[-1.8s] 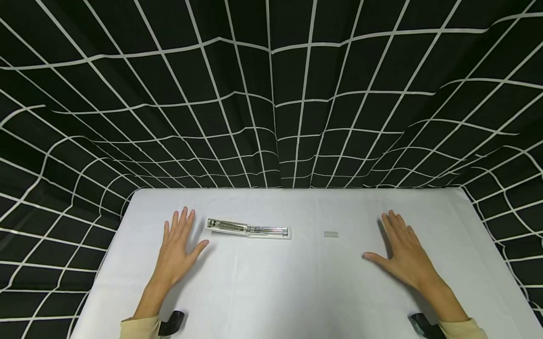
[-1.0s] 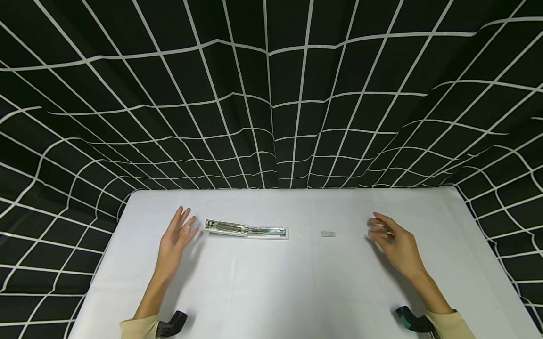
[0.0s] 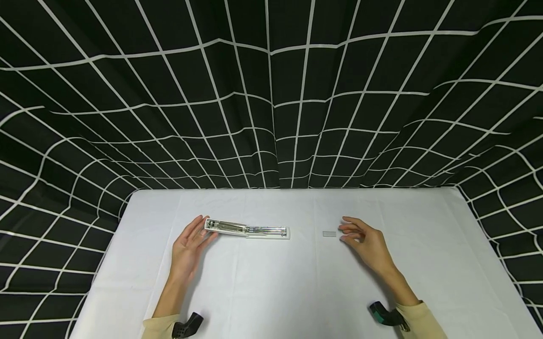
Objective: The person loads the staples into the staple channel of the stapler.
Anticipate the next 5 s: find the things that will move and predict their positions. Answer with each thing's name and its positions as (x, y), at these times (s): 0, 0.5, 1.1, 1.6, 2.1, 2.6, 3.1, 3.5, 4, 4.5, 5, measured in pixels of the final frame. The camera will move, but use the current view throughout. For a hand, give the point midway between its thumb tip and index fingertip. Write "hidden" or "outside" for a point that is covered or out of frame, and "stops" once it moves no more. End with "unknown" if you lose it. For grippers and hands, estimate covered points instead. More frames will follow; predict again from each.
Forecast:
silver strip of staples: (329, 234) (329, 234) (329, 233) (330, 233) (329, 227) (324, 225) (313, 222) (312, 221) (304, 220) (292, 223) (284, 226)
right hand: (347, 229) (339, 229) (335, 230) (335, 228) (335, 223) (330, 222) (319, 219) (316, 218) (308, 217) (296, 220) (289, 219)

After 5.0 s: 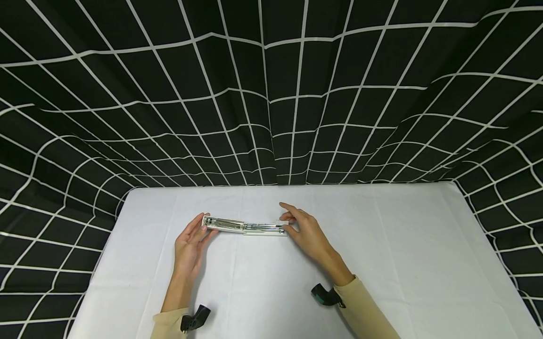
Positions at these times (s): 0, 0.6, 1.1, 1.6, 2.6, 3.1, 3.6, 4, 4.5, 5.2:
left hand: (209, 220) (209, 221) (209, 221) (209, 221) (209, 221) (209, 221) (209, 221) (210, 221) (215, 219) (226, 217)
right hand: (287, 216) (283, 218) (282, 221) (283, 229) (283, 229) (287, 231) stops

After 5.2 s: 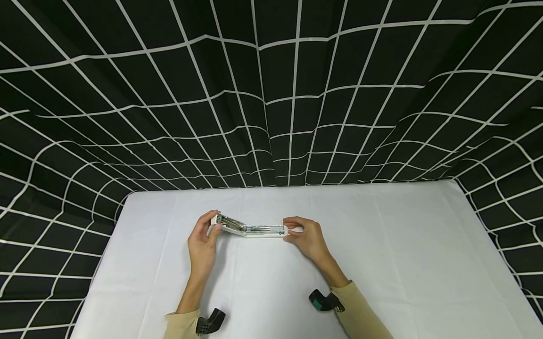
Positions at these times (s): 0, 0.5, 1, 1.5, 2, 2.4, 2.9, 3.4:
white stapler: (249, 229) (250, 228) (254, 228) (259, 227) (265, 227) (268, 226) stops
left hand: (224, 219) (230, 219) (238, 218) (250, 217) (264, 217) (275, 219) (284, 222) (285, 222)

